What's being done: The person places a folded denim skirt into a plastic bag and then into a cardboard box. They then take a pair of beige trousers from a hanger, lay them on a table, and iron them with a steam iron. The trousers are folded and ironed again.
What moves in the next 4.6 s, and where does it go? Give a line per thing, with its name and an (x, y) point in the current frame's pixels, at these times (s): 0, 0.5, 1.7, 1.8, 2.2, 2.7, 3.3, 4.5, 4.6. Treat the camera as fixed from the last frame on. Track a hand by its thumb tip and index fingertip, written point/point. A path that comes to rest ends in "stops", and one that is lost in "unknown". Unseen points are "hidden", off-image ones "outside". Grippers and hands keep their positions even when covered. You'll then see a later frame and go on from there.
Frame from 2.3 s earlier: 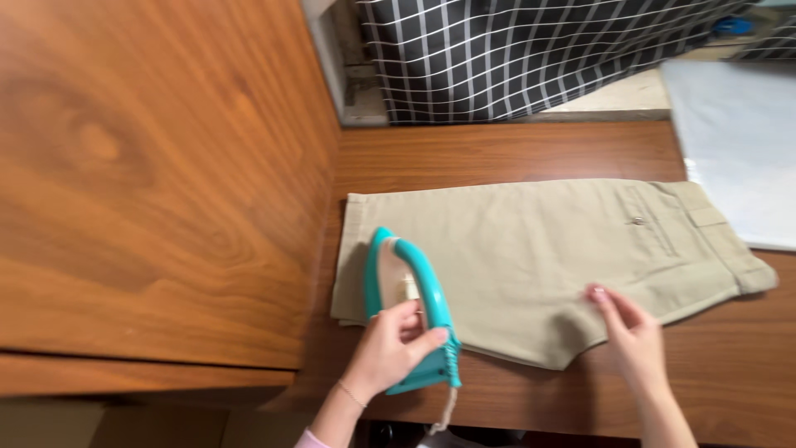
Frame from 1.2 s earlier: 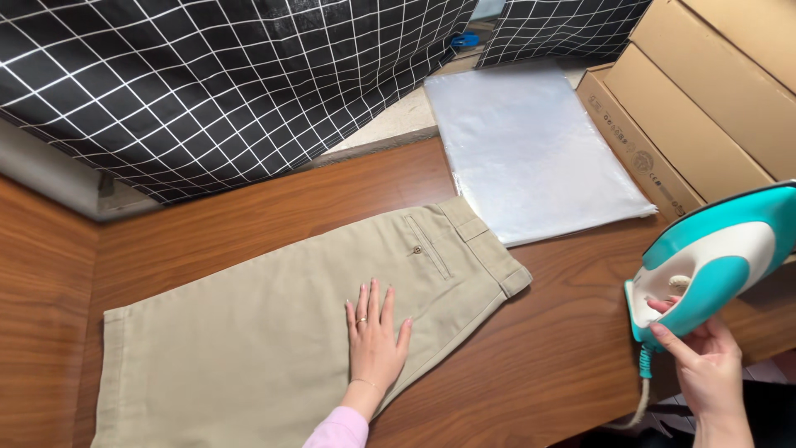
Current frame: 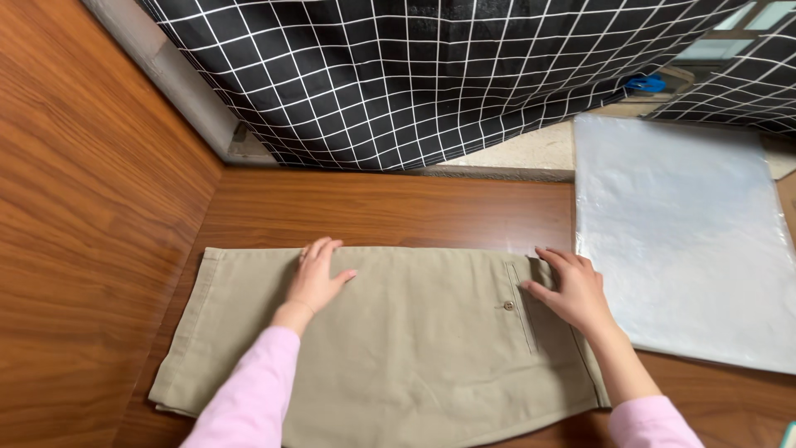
beige trousers: (392, 342) (405, 339) outside outside (378, 412) (377, 347) (371, 337) (418, 388) (418, 383)
left hand: (353, 274)/(340, 243) (288, 294)/(282, 269) outside outside outside outside (313, 339)/(280, 352) (387, 375)/(381, 372) (384, 373)/(375, 354)
right hand: (528, 283)/(537, 251) (541, 308)/(548, 286) (460, 406)/(441, 386) (433, 373)/(426, 344) (411, 320)/(421, 282) (412, 273)/(413, 250) (532, 368)/(566, 378) (575, 427)/(595, 421) (579, 426)/(623, 412)

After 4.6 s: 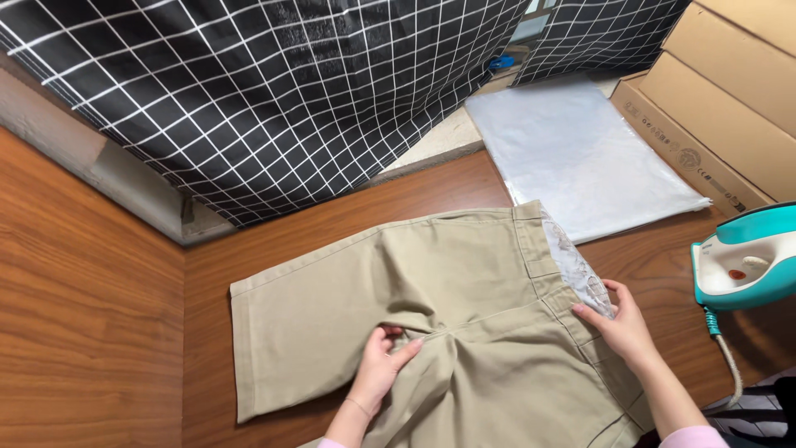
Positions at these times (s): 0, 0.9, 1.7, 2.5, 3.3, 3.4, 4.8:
beige trousers: (450, 329) (410, 339) (471, 354) (476, 338) (466, 328) (466, 336) (459, 325)
left hand: (419, 342)/(404, 333) (345, 345)/(340, 320) (365, 303)/(358, 282) (318, 426)/outside (268, 358)/(260, 382) (264, 376)/(268, 383) (287, 422)/(276, 407)
right hand: (576, 309)/(599, 284) (571, 289)/(580, 267) (627, 242)/(629, 225) (637, 285)/(634, 280) (639, 353)/(653, 362) (641, 354)/(656, 359) (652, 326)/(664, 344)

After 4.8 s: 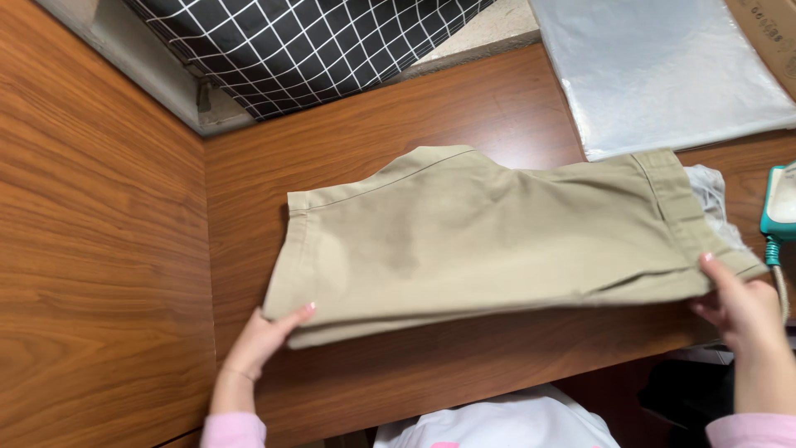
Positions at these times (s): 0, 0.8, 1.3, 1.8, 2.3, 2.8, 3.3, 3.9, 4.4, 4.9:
teal and white steam iron: (782, 202) (782, 202) (782, 202) (782, 202) (782, 202) (782, 202) (782, 202) (704, 216) (341, 260) (457, 237)
beige trousers: (491, 236) (497, 253) stops
left hand: (315, 309)/(304, 296) (306, 344)/(308, 339) (388, 272)/(351, 246) (436, 229)/(425, 202) (292, 277)/(270, 256) (436, 281)/(414, 246) (400, 251)/(369, 227) (332, 250)/(341, 240) (306, 255)/(293, 227) (305, 261)/(300, 229)
right hand: (703, 255)/(709, 275) (709, 249)/(720, 260) (607, 210)/(623, 183) (577, 196)/(581, 167) (587, 199)/(597, 169) (608, 262)/(609, 228) (792, 228)/outside (732, 204)/(729, 212) (320, 256)/(326, 240) (447, 217)/(456, 199)

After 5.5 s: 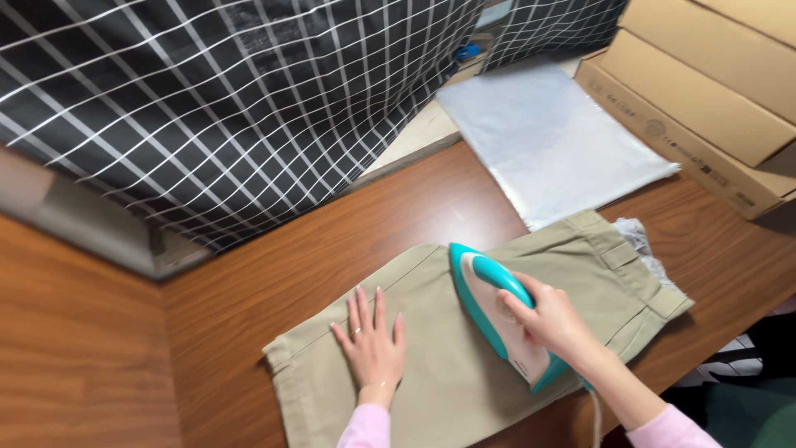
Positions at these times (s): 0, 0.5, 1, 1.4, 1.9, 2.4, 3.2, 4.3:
teal and white steam iron: (505, 314) (617, 261) (691, 242) (690, 245) (601, 282) (440, 357) outside (599, 415)
left hand: (400, 319)/(377, 290) (395, 321)/(375, 291) (425, 314)/(406, 285) (718, 277)/(714, 268) (609, 306)/(598, 307) (454, 347)/(453, 345) (310, 441)/(296, 418) outside/(290, 416)
right hand: (504, 295)/(497, 283) (603, 267)/(594, 256) (664, 244)/(654, 245) (744, 228)/(689, 237) (670, 258)/(653, 260) (491, 310)/(491, 286) (317, 403)/(315, 393) (588, 381)/(573, 353)

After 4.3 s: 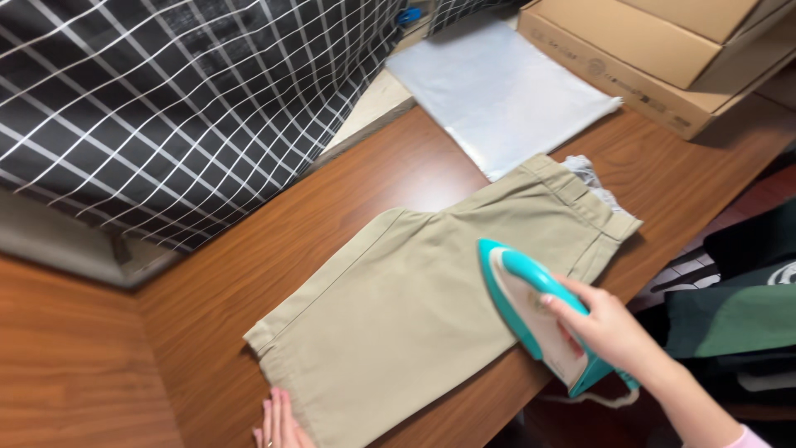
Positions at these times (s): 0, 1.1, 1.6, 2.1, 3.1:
teal and white steam iron: (544, 314) (624, 249) (500, 331) (332, 446) (649, 215)
left hand: (285, 421)/(283, 391) (667, 268)/(661, 256) (528, 342)/(525, 331) outside/(343, 447) (633, 283)/(645, 267)
right hand: (546, 300)/(533, 281) (645, 224)/(644, 244) (536, 244)/(525, 240) (479, 276)/(481, 254) (665, 246)/(652, 224)

